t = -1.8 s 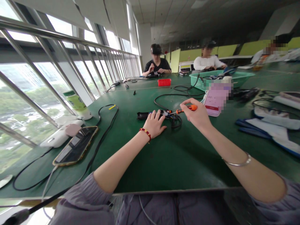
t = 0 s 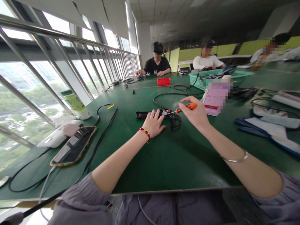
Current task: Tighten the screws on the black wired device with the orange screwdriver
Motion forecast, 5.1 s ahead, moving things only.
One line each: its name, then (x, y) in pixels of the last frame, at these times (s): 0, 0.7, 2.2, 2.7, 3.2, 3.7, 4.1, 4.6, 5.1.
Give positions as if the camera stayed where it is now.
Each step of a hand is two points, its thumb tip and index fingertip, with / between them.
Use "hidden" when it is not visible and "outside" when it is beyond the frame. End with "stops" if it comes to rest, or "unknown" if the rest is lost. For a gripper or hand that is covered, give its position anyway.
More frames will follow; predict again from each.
right hand: (180, 105)/(181, 104) (180, 106)/(183, 96) (178, 107)/(179, 102) (179, 107)/(182, 96) (177, 107)/(180, 97) (177, 107)/(179, 101) (178, 107)/(181, 98) (180, 102)/(181, 106) (180, 104)/(181, 105)

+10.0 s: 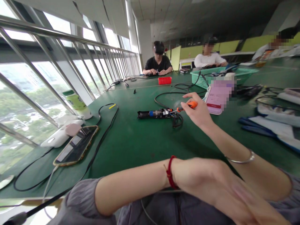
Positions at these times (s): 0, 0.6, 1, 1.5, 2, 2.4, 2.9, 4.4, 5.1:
orange screwdriver: (186, 107) (186, 107) (186, 109) (185, 108) (186, 106) (183, 102) (185, 103) (185, 109) (168, 123)
black wired device: (157, 114) (157, 114) (157, 114) (157, 114) (157, 114) (157, 114) (157, 114) (157, 114) (134, 111)
left hand: (260, 195)/(252, 224) (214, 140)/(212, 166) (217, 139)/(215, 171) (208, 134)/(211, 180) (172, 121)/(171, 125) (152, 113)/(153, 108) (156, 116)/(155, 108) (156, 116)/(155, 110) (135, 114)/(130, 113)
right hand: (182, 104)/(183, 100) (182, 103)/(182, 105) (181, 103)/(181, 105) (181, 104)/(183, 96) (183, 103)/(185, 94) (182, 105)/(185, 94) (181, 105)/(185, 95) (180, 104)/(184, 97) (167, 130)/(162, 126)

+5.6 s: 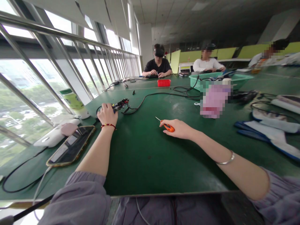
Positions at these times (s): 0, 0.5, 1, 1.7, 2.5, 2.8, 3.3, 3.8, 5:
orange screwdriver: (166, 126) (166, 126) (175, 112) (176, 112) (175, 113) (175, 113) (176, 113) (183, 110) (173, 114)
black wired device: (115, 108) (117, 107) (143, 109) (159, 117) (160, 118) (160, 118) (160, 117) (161, 117) (156, 114)
left hand: (116, 111)/(112, 107) (117, 110)/(115, 106) (141, 112)/(140, 108) (137, 113)/(140, 108) (134, 117)/(139, 114) (134, 116)/(138, 117) (155, 126)/(156, 128) (158, 123)/(158, 126) (153, 122)/(155, 124)
right hand: (165, 133)/(161, 128) (165, 133)/(161, 129) (172, 117)/(169, 111) (173, 119)/(171, 111) (171, 123)/(171, 110) (172, 123)/(171, 111) (173, 122)/(171, 111) (179, 114)/(179, 108) (173, 121)/(168, 114)

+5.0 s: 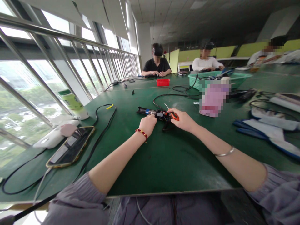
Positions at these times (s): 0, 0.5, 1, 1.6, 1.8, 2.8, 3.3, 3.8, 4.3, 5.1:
orange screwdriver: (172, 114) (171, 115) (169, 116) (169, 117) (169, 117) (169, 117) (168, 115) (178, 107) (177, 110) (178, 113)
left hand: (152, 121)/(154, 123) (156, 122)/(157, 124) (155, 113)/(157, 113) (155, 113)/(157, 113) (155, 114)/(157, 114) (158, 117)/(162, 116) (159, 117)/(161, 116) (157, 118)/(153, 108) stops
right hand: (172, 121)/(167, 114) (171, 122)/(166, 115) (170, 124)/(164, 116) (170, 124)/(164, 116) (170, 124)/(164, 116) (170, 124)/(164, 116) (170, 121)/(165, 114) (175, 110)/(176, 107) (172, 111)/(173, 111) (175, 108)/(174, 111)

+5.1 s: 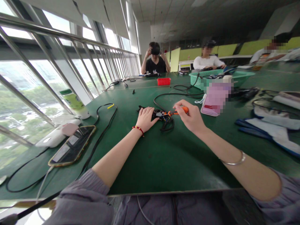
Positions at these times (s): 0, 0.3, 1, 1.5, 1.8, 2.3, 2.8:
right hand: (176, 107)/(175, 110) (178, 110)/(178, 100) (173, 111)/(175, 105) (173, 111)/(174, 106) (175, 112)/(174, 101) (174, 112)/(173, 103) (172, 112)/(172, 107)

